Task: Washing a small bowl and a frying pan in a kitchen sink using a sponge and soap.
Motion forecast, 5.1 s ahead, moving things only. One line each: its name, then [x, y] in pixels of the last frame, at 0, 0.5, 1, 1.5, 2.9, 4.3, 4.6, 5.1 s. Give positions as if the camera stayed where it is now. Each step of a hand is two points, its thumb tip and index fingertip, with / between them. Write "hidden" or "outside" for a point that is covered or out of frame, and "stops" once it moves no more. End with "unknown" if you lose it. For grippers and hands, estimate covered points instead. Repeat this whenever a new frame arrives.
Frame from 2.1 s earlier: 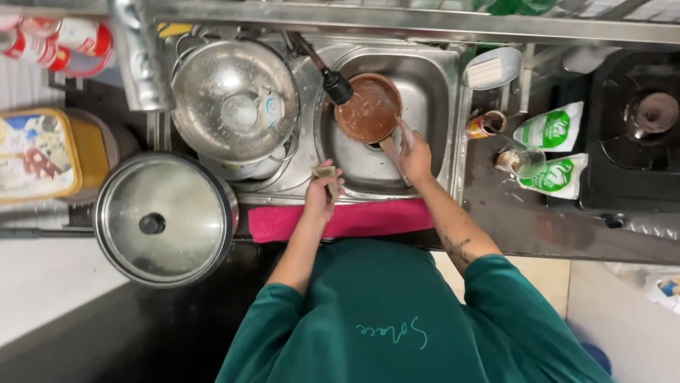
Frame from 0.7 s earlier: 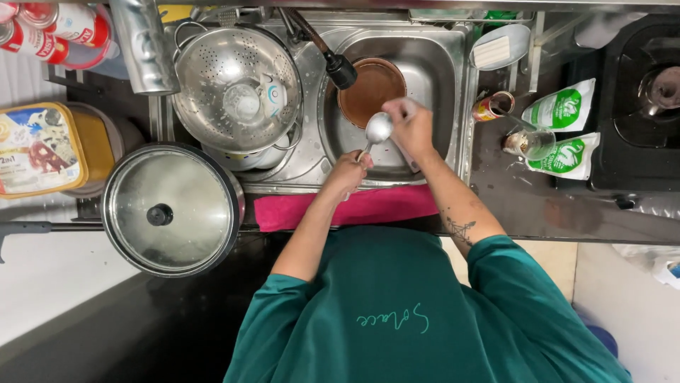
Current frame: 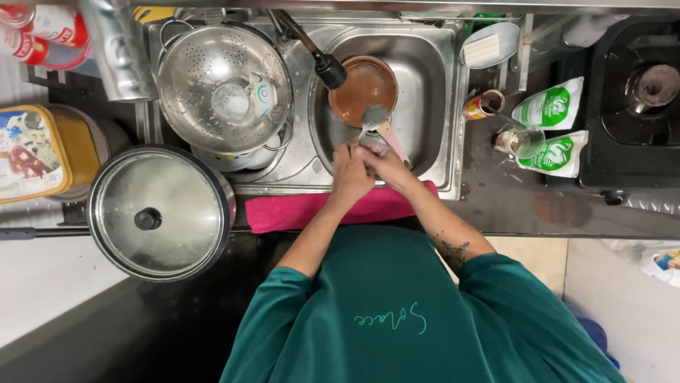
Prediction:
large metal spoon: [373, 121] [371, 110] [357, 107] [328, 106] [346, 103] [337, 104] [336, 104] [341, 100]
yellowish dish sponge: [372, 144] [402, 154] hidden hidden hidden hidden hidden hidden
left hand: [369, 174]/[356, 143] [372, 147]/[374, 148] [350, 139]/[360, 150] [327, 138]/[339, 146] [339, 134]/[342, 144] [332, 135]/[340, 145] [333, 134]/[342, 143] [332, 130]/[342, 139]
right hand: [362, 146]/[360, 153] [382, 131]/[385, 138] outside outside [344, 77]/[347, 80] [345, 98]/[346, 82] [346, 97]/[348, 80] [354, 84]/[353, 74]

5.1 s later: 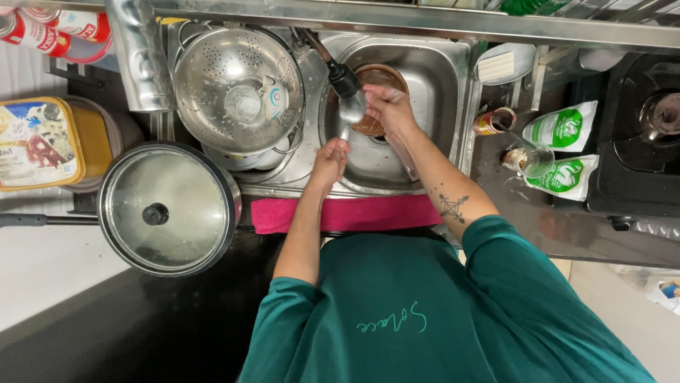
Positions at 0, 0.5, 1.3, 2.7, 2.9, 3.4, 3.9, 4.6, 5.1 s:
large metal spoon: [351, 112] [353, 116] [350, 108] [372, 127] [383, 127] [377, 153] [387, 140] [379, 155] [363, 138]
yellowish dish sponge: hidden hidden hidden [417, 47] [375, 134] [378, 137] [403, 143] [388, 152] [395, 144]
left hand: [340, 141]/[349, 151] [345, 143]/[351, 153] [342, 135]/[344, 138] [365, 159]/[375, 159] [370, 160]/[378, 165] [364, 179]/[372, 188] [363, 172]/[371, 184] [350, 173]/[351, 180] [340, 163]/[347, 164]
right hand: [365, 97]/[364, 88] [353, 98]/[359, 88] [355, 108]/[359, 84] [428, 49]/[426, 58] [378, 138]/[382, 133] [386, 140]/[386, 137] [400, 141]/[396, 133] [377, 167]/[375, 156] [388, 137]/[389, 123]

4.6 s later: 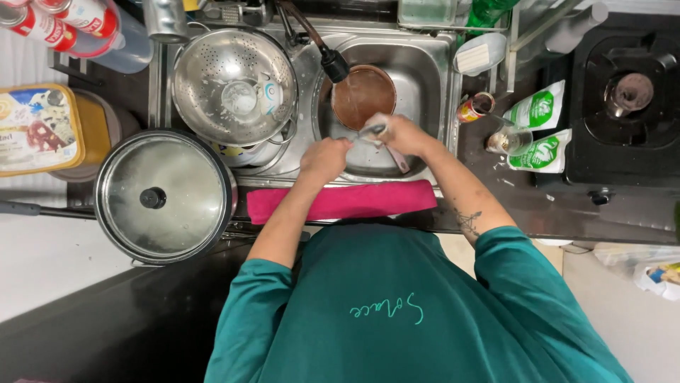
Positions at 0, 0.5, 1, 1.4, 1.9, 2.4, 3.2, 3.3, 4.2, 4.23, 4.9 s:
large metal spoon: [371, 131] [355, 115] [357, 132] [361, 137] [384, 86] [393, 74] [350, 94] [369, 109] [374, 127] [370, 129] [377, 112]
yellowish dish sponge: [379, 127] [385, 120] [370, 123] [374, 137] [388, 96] [379, 110] [384, 140] [396, 135] [395, 112] [387, 115] [385, 117]
left hand: [344, 149]/[345, 157] [334, 139]/[340, 142] [337, 144]/[344, 149] [346, 146]/[346, 154] [374, 116]/[379, 127] [363, 115]/[370, 135] [357, 102]/[365, 115] [371, 119]/[367, 106] [359, 145]/[363, 157] [360, 144]/[364, 155] [372, 132]/[372, 152]
right hand: [369, 141]/[367, 132] [378, 113]/[379, 100] [357, 129]/[357, 123] [372, 148]/[378, 147] [379, 84]/[376, 85] [368, 91]/[359, 88] [375, 133]/[373, 131] [395, 117]/[383, 118] [383, 99]/[383, 106] [375, 108]/[376, 104] [399, 97]/[376, 110]

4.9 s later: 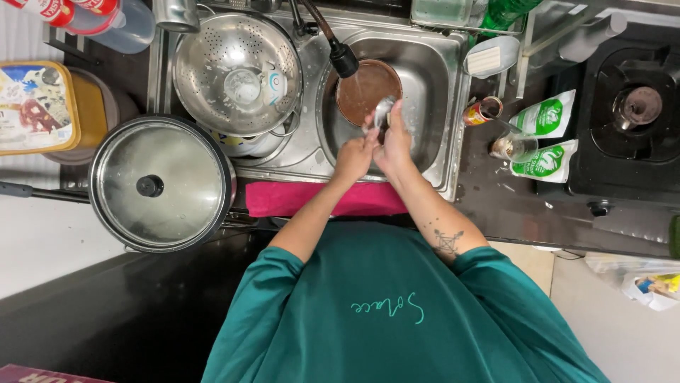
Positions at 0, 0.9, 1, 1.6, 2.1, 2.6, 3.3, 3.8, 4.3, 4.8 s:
large metal spoon: [382, 113] [335, 119] [314, 137] [276, 120] [256, 116] [275, 111] stops
yellowish dish sponge: [390, 119] [343, 132] [348, 132] [373, 134] [373, 143] [374, 152] [413, 148] [350, 109] [357, 99] [367, 97]
left hand: [376, 133]/[374, 153] [337, 140]/[352, 150] [328, 133]/[347, 140] [285, 117]/[292, 119] [268, 127]/[266, 129] [322, 134]/[312, 136] [351, 146]/[348, 147] [351, 158]/[351, 162] [349, 169]/[350, 166] [343, 170]/[344, 167]
right hand: [406, 99]/[382, 112] [338, 132]/[339, 137] [330, 153]/[336, 156] [361, 137]/[372, 139] [387, 155]/[389, 157] [357, 131]/[358, 139] [411, 137]/[410, 130] [345, 119]/[342, 109] [346, 101]/[345, 86] [368, 105]/[367, 95]

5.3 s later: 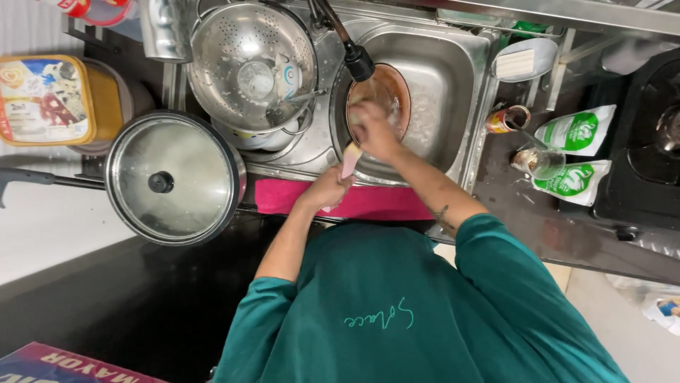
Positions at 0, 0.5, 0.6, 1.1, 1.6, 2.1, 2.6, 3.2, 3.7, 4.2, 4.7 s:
small copper frying pan with pink handle: [377, 107] [362, 102] [364, 99] [369, 103] [368, 94] [365, 97] [367, 114] [371, 103] [360, 108] [371, 115] [347, 102]
yellowish dish sponge: [363, 103] [373, 125] [367, 132] [385, 102] [376, 113] [380, 99] [366, 89] [387, 103] [378, 99] [361, 99] [366, 90]
right hand: [361, 127]/[358, 107] [365, 132]/[369, 123] [358, 135]/[359, 129] [382, 124]/[380, 110] [367, 123]/[370, 119] [373, 115]/[377, 113] [370, 110]/[367, 88] [389, 135]/[386, 122] [380, 130]/[376, 105] [349, 112]/[351, 92] [361, 91]/[360, 82]

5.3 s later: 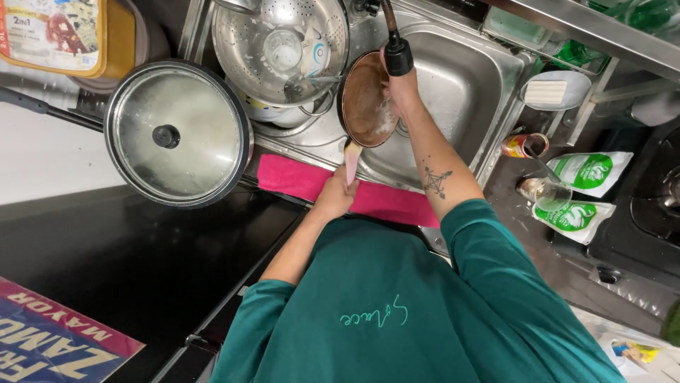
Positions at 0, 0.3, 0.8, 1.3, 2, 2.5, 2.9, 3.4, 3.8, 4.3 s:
small copper frying pan with pink handle: [370, 99] [378, 108] [399, 112] [393, 113] [398, 100] [403, 103] [407, 111] [410, 111] [420, 109] [418, 121]
yellowish dish sponge: [392, 87] [396, 96] [402, 107] [393, 139] [384, 133] [393, 128] [409, 102] [411, 121] hidden hidden
left hand: [356, 180]/[353, 167] [357, 181]/[352, 173] [375, 183]/[371, 174] [359, 180]/[362, 175] [367, 175]/[367, 167] [370, 178]/[369, 171] [372, 185]/[372, 176] [370, 183]/[367, 176] [360, 168]/[362, 161] [374, 168]/[365, 163]
right hand: [380, 48]/[383, 57] [422, 85]/[415, 94] [389, 121]/[397, 111] [389, 145]/[388, 141] [387, 138]/[382, 128] [394, 132]/[390, 127] [402, 111]/[406, 101] [402, 137]/[413, 118] [452, 94]/[423, 94] [472, 125]/[442, 117]

